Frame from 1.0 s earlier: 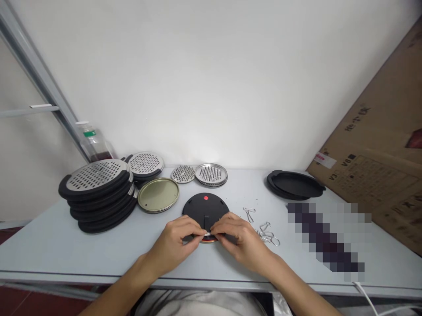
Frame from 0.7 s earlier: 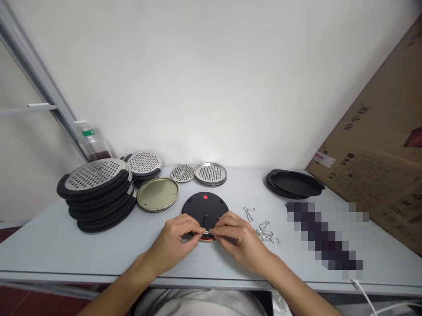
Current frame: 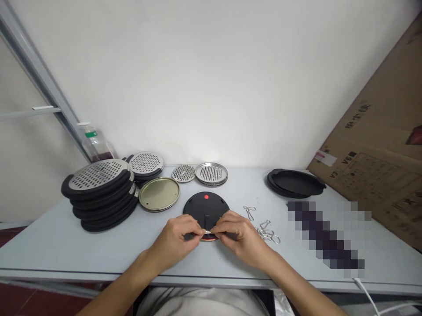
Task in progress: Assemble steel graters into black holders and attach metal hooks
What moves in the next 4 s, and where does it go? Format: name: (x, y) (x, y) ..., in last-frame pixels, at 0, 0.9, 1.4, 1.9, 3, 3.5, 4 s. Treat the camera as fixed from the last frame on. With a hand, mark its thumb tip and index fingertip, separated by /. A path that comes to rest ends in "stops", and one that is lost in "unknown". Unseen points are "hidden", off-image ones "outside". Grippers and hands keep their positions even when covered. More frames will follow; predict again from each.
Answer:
left hand: (199, 233)/(205, 239) (206, 235)/(209, 244) (202, 234)/(209, 232) (207, 228)/(211, 230) (210, 229)/(217, 219) (211, 232)/(218, 229) (211, 232)/(218, 229)
right hand: (219, 232)/(210, 237) (223, 236)/(218, 243) (219, 232)/(214, 237) (221, 233)/(215, 238) (221, 232)/(213, 236) (220, 233)/(215, 239) (219, 232)/(215, 239)

